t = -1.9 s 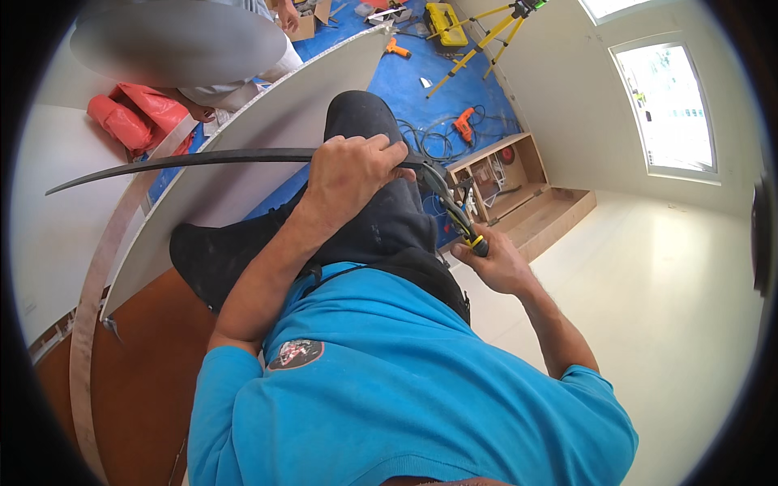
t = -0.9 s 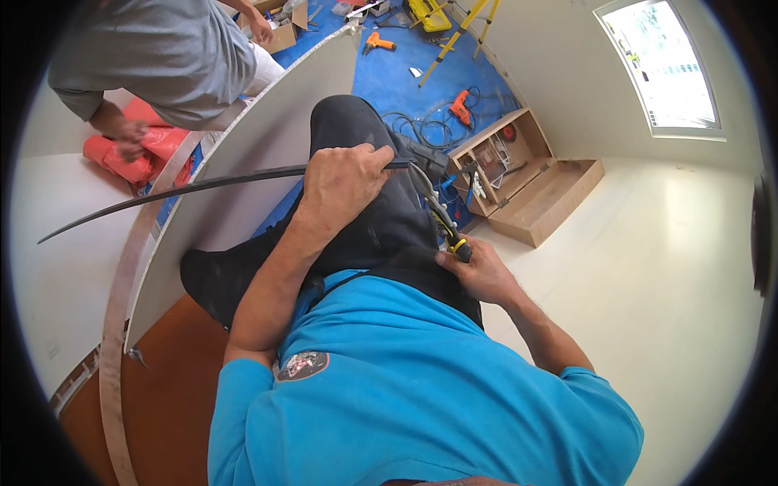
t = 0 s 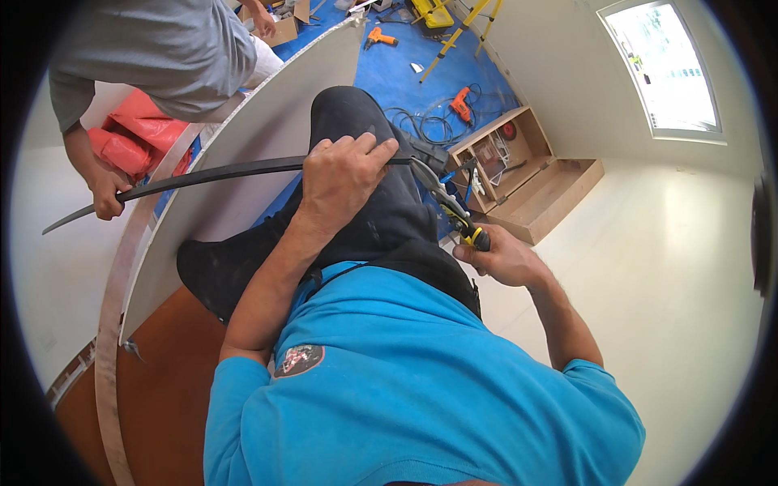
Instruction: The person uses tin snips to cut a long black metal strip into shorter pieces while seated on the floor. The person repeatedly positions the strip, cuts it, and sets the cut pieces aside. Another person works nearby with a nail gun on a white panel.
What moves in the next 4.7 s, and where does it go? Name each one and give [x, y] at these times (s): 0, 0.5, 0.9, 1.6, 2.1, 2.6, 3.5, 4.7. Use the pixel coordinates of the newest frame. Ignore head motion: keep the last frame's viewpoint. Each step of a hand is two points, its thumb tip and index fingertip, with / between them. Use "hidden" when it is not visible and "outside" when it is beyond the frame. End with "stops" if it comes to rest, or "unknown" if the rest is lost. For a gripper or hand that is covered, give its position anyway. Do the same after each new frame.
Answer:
long black metal strip: [231, 171] [223, 175] [223, 182] [150, 280] [148, 329] [129, 321] [130, 309] [134, 308]
yellow-handled tin snips: [457, 215] [468, 224] [461, 154] [253, 300] [266, 334] [246, 346] [253, 344] [258, 343]
left hand: [380, 166]/[392, 144] [398, 175]/[394, 155] [384, 191]/[382, 167] [149, 300]/[171, 265] [149, 349]/[157, 321] [135, 330]/[146, 327] [138, 320]/[147, 309] [141, 322]/[143, 298]
right hand: [452, 251]/[465, 252] [473, 258]/[483, 253] [441, 192]/[443, 196] [307, 391]/[283, 361] [293, 340]/[273, 325] [271, 360]/[254, 352] [269, 359]/[257, 348] [270, 351]/[258, 346]

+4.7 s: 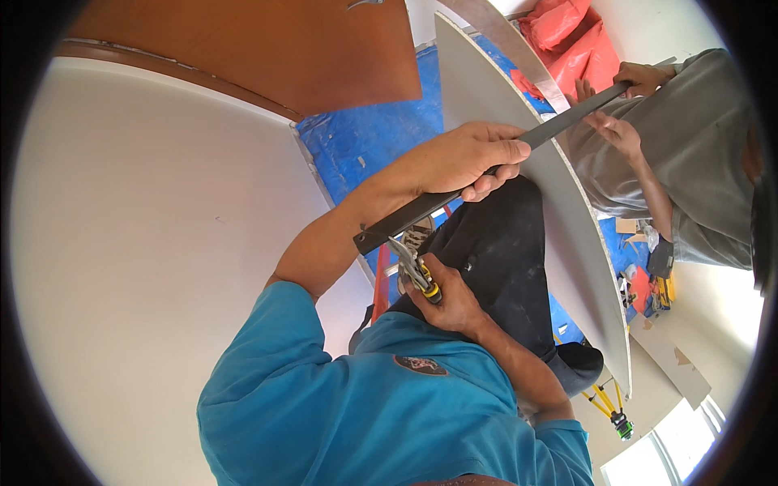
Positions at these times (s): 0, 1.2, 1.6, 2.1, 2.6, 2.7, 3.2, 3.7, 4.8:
long black metal strip: [541, 134] [537, 136] [543, 154] [548, 154] [581, 200] [582, 200] [584, 201] [584, 201] [551, 193]
yellow-handled tin snips: [418, 272] [429, 281] [479, 308] [472, 310] [503, 389] [503, 389] [504, 392] [501, 391] [502, 367]
left hand: [528, 149]/[539, 150] [527, 149]/[536, 151] [538, 173]/[543, 177] [535, 161]/[541, 172] [572, 219]/[579, 221] [573, 223]/[582, 221] [574, 224]/[573, 233] [573, 224]/[573, 235] [546, 216]/[550, 216]
right hand: [410, 292]/[410, 268] [425, 304]/[430, 288] [476, 344]/[480, 321] [466, 354]/[466, 311] [488, 421]/[499, 392] [489, 420]/[499, 396] [491, 421]/[503, 405] [487, 420]/[499, 406] [499, 404]/[507, 370]

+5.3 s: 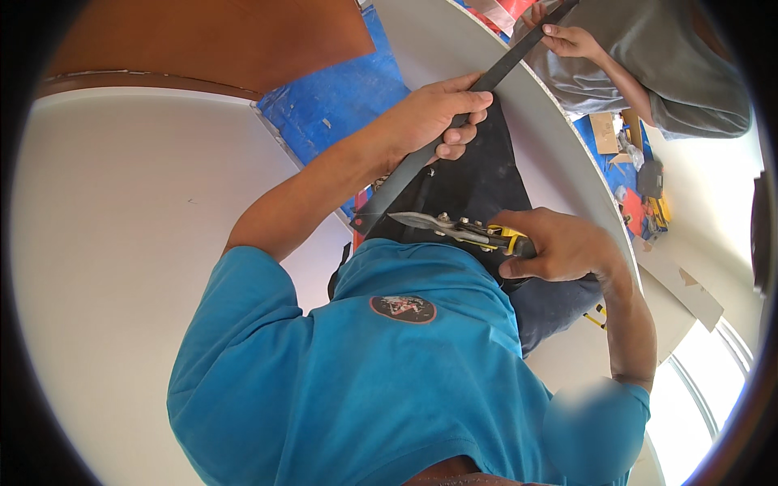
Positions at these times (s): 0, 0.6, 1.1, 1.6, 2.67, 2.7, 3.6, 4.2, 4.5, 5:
yellow-handled tin snips: [474, 233] [451, 223] [439, 217] [437, 212] [448, 213] [448, 213] [452, 214] [443, 218] [449, 218] [454, 218]
left hand: [493, 99]/[499, 84] [486, 91]/[492, 96] [484, 88]/[495, 83] [485, 89]/[495, 84] [493, 104]/[502, 85] [493, 104]/[503, 85] [495, 107]/[507, 87] [493, 111]/[511, 92] stops
right hand: [502, 275]/[494, 237] [483, 265]/[471, 226] [474, 260]/[466, 219] [474, 246]/[464, 210] [487, 240]/[476, 212] [488, 240]/[476, 211] [486, 241]/[481, 210] [477, 247]/[461, 208] [486, 244]/[466, 210] [491, 238]/[476, 217]

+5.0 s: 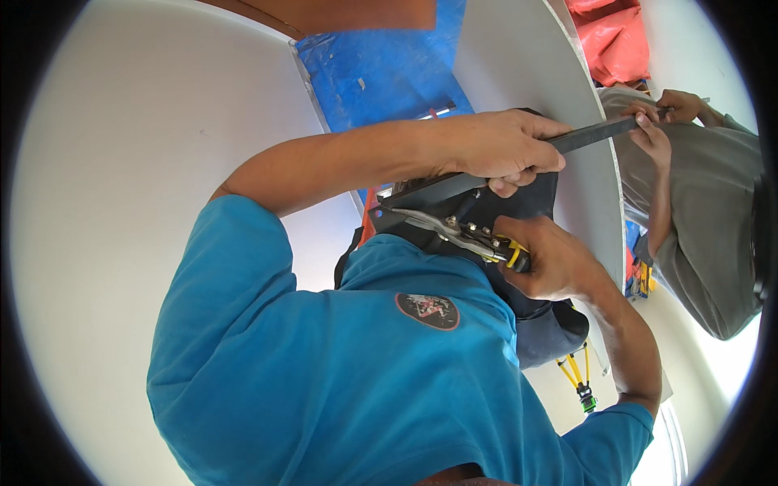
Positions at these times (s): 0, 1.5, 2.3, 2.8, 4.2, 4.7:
long black metal strip: [569, 141] [572, 145] [558, 135] [598, 177] [619, 227] [620, 233]
yellow-handled tin snips: [479, 242] [471, 268] [578, 328] [538, 317] [534, 382] [520, 370]
left hand: [567, 168]/[582, 148] [565, 170]/[577, 153] [516, 143]/[515, 138] [569, 169]/[557, 199] [593, 282]/[586, 267] [599, 275]/[583, 277]
right hand: [507, 273]/[500, 248] [499, 303]/[495, 272] [547, 344]/[579, 311] [506, 334]/[540, 300] [501, 382]/[534, 385] [492, 376]/[527, 376]

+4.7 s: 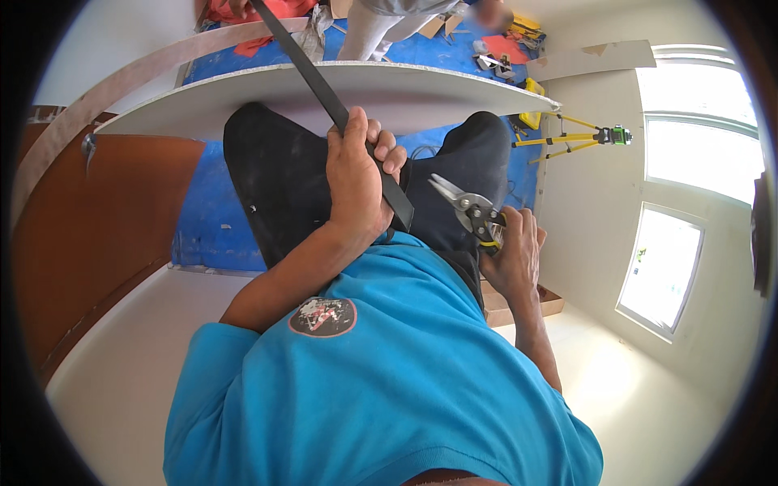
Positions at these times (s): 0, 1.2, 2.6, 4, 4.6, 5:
long black metal strip: [311, 75] [296, 63] [120, 1] outside [367, 5] [452, 149]
yellow-handled tin snips: [480, 219] [500, 73] outside hidden hidden hidden
large white panel: [371, 95] [371, 95] [341, 98] [436, 112] stops
left hand: [355, 106]/[360, 123] [249, 72]/[272, 85] [202, 278]/[195, 246] [195, 50]/[200, 69] [210, 116]/[205, 135] [219, 171]/[200, 177]
right hand: [486, 247]/[500, 210] [533, 64]/[481, 51] [380, 55]/[398, 36] [362, 76]/[374, 53] [541, 96]/[527, 74] [505, 152]/[483, 148]

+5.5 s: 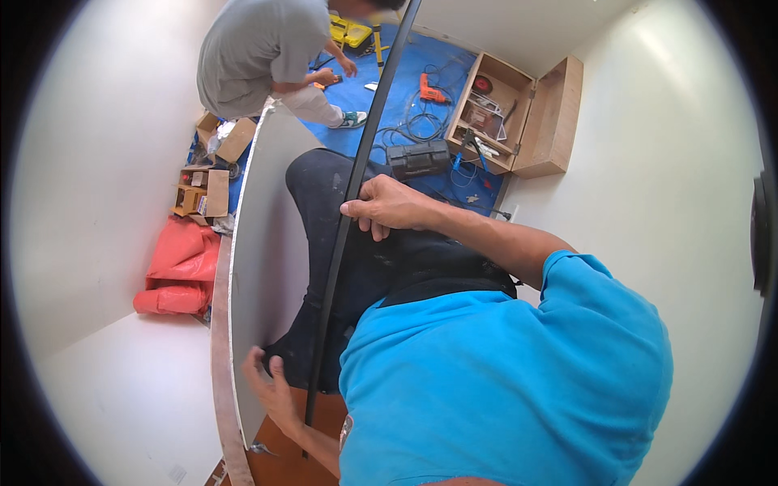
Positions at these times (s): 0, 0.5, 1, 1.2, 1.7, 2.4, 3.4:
long black metal strip: [348, 209] [359, 209] [356, 224] stops
left hand: [276, 356]/[255, 348] [251, 316]/[217, 308] [235, 318]/[214, 310] [241, 314]/[219, 306] [243, 310]/[223, 306] [245, 311]/[222, 306] [250, 373]/[245, 381]
right hand: [344, 207]/[359, 220] [357, 192]/[373, 207] [370, 226]/[400, 229] [374, 234]/[399, 235] [342, 171]/[345, 155] [281, 132]/[271, 98] [237, 191]/[232, 195]

